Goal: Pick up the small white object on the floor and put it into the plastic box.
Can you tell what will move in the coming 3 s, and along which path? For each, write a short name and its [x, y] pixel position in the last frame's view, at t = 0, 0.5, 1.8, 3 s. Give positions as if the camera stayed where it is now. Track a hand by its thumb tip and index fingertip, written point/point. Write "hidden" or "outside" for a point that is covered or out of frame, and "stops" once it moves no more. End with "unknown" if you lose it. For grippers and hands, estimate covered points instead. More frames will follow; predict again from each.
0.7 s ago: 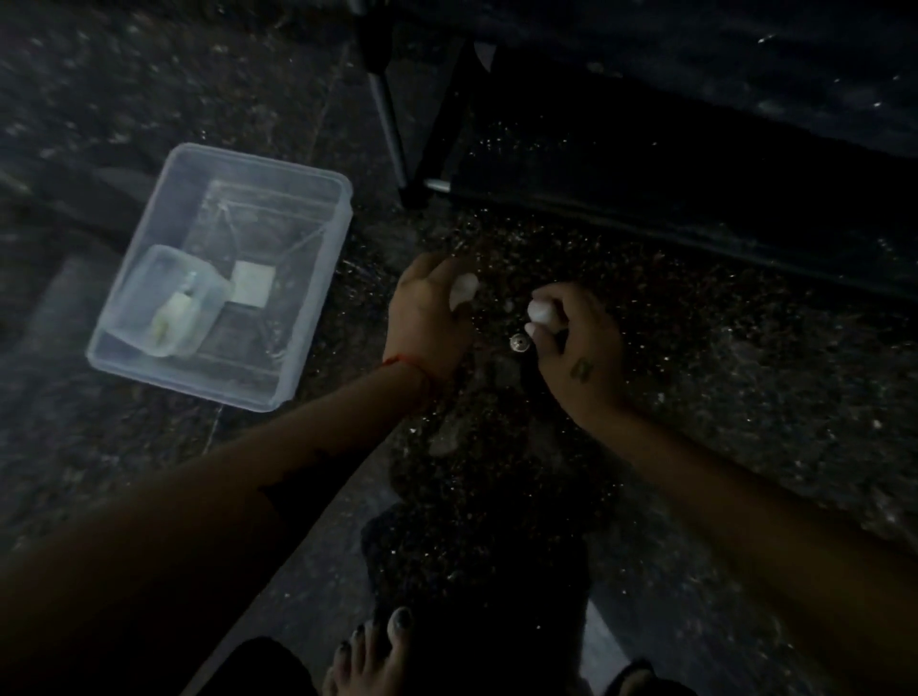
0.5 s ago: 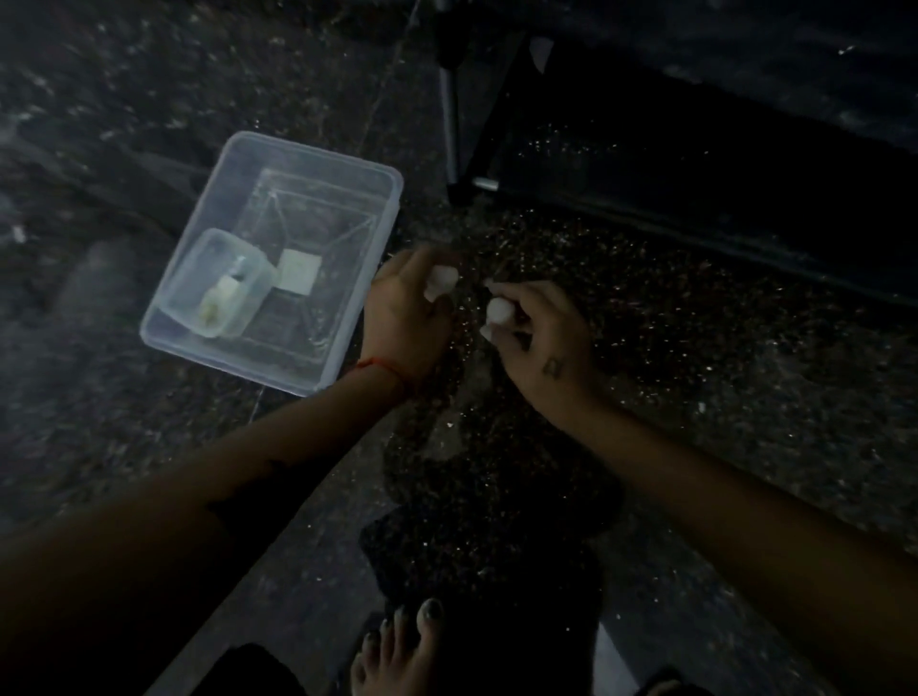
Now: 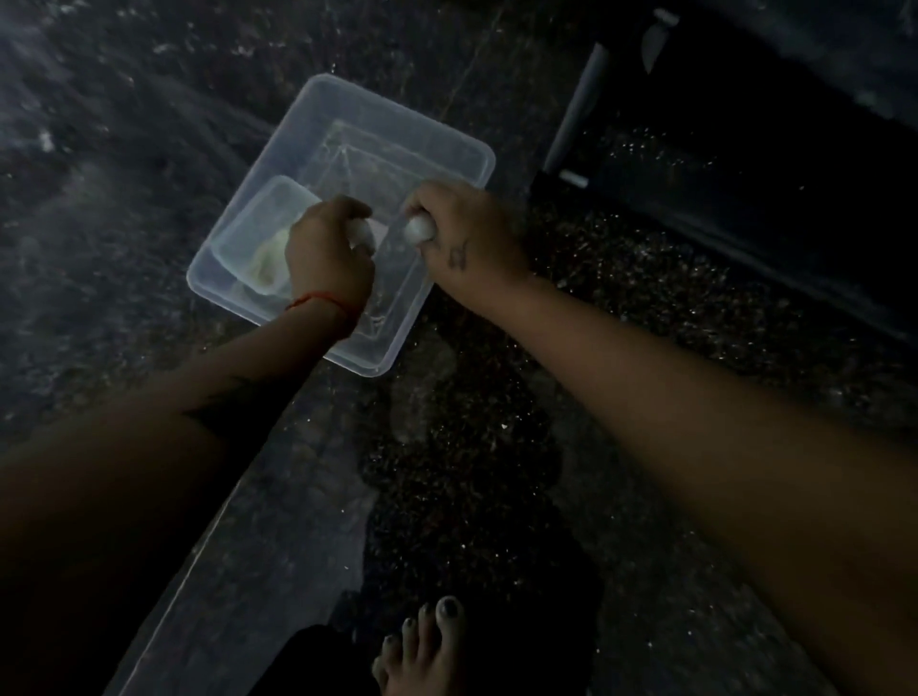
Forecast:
small white egg-shaped object: [419, 230] [401, 256] [408, 250] [408, 250]
left hand: [358, 235]/[363, 208] [357, 230]/[358, 202] [538, 369]/[545, 302] [328, 284]/[315, 234]
right hand: [425, 231]/[413, 217] [396, 240]/[391, 220] [627, 366]/[621, 352] [363, 272]/[362, 276]

